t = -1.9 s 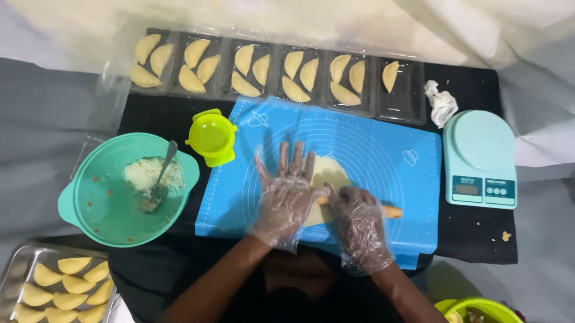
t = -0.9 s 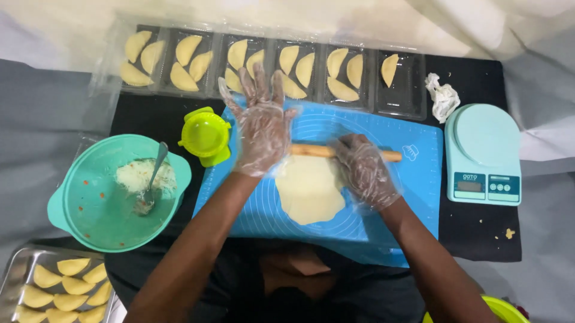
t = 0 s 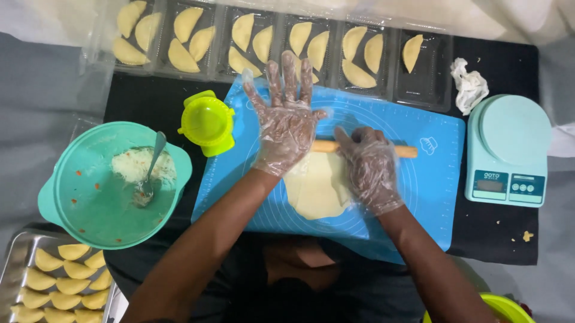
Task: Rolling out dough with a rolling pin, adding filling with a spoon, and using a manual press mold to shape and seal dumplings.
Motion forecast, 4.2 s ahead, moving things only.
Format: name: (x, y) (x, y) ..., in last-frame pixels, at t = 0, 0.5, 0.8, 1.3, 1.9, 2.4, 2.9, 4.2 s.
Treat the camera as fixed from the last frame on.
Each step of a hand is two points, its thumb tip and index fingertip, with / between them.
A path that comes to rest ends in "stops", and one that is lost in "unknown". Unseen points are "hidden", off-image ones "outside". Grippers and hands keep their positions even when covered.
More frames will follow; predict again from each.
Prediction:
wooden rolling pin: (340, 147) (345, 147) (331, 177) (313, 208) (307, 229) (323, 192) (297, 224) (295, 218)
left hand: (336, 105)/(305, 61) (330, 129)/(310, 81) (326, 156)/(323, 113) (289, 193)/(292, 157) (280, 211)/(282, 177) (311, 178)/(311, 144) (271, 225)/(275, 187) (280, 199)/(285, 167)
right hand: (341, 152)/(339, 136) (353, 157)/(347, 139) (338, 189)/(334, 165) (320, 224)/(319, 203) (311, 241)/(313, 218) (326, 201)/(325, 183) (304, 239)/(301, 216) (297, 238)/(305, 214)

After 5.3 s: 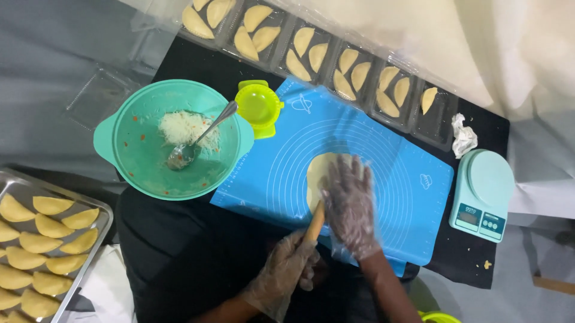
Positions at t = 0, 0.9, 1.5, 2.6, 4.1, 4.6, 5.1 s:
wooden rolling pin: (318, 219) (300, 209) (303, 208) (302, 214) (282, 194) (417, 212) (428, 205)
lime green dumpling press mold: (257, 109) (257, 109) (257, 109) (257, 109) (257, 109) (257, 109) (270, 101)
left hand: (315, 234)/(324, 243) (288, 250)/(293, 234) (301, 231)/(304, 234) (294, 230)/(300, 232) (276, 248)/(278, 249) (337, 168)/(318, 146) (291, 108)/(262, 87)
right hand: (324, 190)/(331, 165) (290, 165)/(313, 119) (285, 164)/(305, 121) (278, 167)/(305, 121) (308, 201)/(341, 158) (400, 222)/(411, 214) (421, 214)/(430, 199)

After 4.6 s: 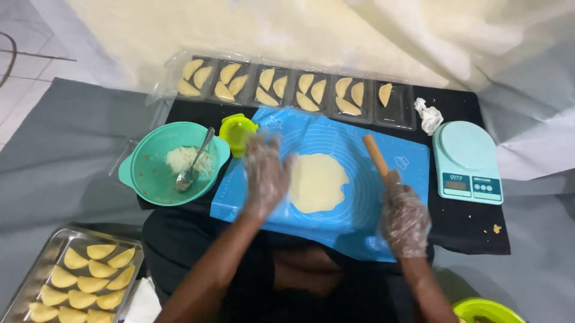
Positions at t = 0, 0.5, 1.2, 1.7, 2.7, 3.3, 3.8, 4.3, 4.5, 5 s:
wooden rolling pin: (392, 184) (411, 181) (416, 183) (417, 184) (425, 180) stops
lime green dumpling press mold: (237, 134) (247, 125) (383, 199) (370, 192) (374, 198) stops
left hand: (297, 155)/(279, 143) (264, 126)/(237, 115) (371, 219)/(411, 182) (336, 164)/(326, 144) (299, 161)/(290, 164) (292, 157)/(286, 163) (293, 156)/(287, 160) (293, 160)/(293, 154) (298, 159)/(300, 157) (294, 168)/(303, 165)
right hand: (378, 196)/(388, 187) (407, 190)/(411, 174) (414, 187)/(423, 169) (412, 191)/(413, 179) (378, 185)/(374, 177) (326, 155)/(329, 147) (326, 154)/(329, 155) (329, 163)/(330, 153) (331, 166)/(332, 160) (333, 164)/(333, 160)

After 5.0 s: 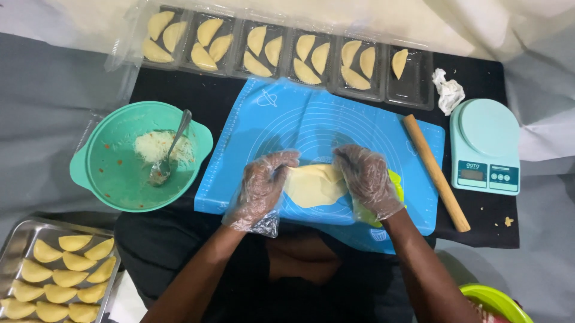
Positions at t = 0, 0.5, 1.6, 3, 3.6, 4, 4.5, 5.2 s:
flat round dough sheet: (314, 185) (304, 183) (322, 199) (403, 177) (403, 170) (397, 184) (389, 204) (356, 230)
lime green dumpling press mold: (383, 196) (383, 196) (383, 196) (383, 196) (383, 196) (374, 202) (369, 211) (330, 231)
left hand: (290, 165)/(301, 162) (286, 165)/(298, 162) (286, 201)/(299, 184) (369, 163)/(381, 155) (379, 186)/(379, 164) (371, 205)/(379, 157) (370, 215)/(367, 171) (350, 236)/(341, 206)
right hand: (335, 156)/(335, 151) (322, 175)/(331, 171) (343, 191)/(341, 188) (407, 161)/(407, 160) (415, 167)/(418, 153) (367, 220)/(401, 157) (357, 217)/(395, 168) (331, 236)/(381, 200)

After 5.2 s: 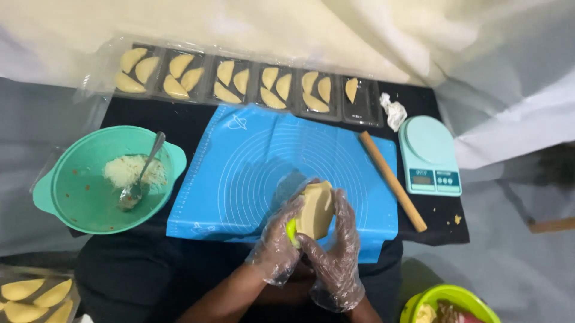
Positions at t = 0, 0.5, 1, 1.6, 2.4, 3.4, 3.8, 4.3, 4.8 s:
flat round dough sheet: (315, 210) (275, 161) (269, 162) (274, 168) (249, 140) (241, 144) (237, 141) (244, 142) (243, 143)
lime green dumpling press mold: (298, 226) (249, 170) (243, 166) (252, 179) (220, 149) (223, 157) (218, 155) (211, 155) (211, 157)
left hand: (317, 231)/(305, 200) (251, 139)/(276, 134) (243, 141)/(270, 136) (254, 165)/(285, 153) (237, 150)/(246, 120) (210, 135)/(239, 127) (207, 134)/(237, 128) (227, 160)/(245, 126) (221, 148)/(247, 125)
right hand: (301, 235)/(341, 196) (233, 204)/(256, 159) unknown

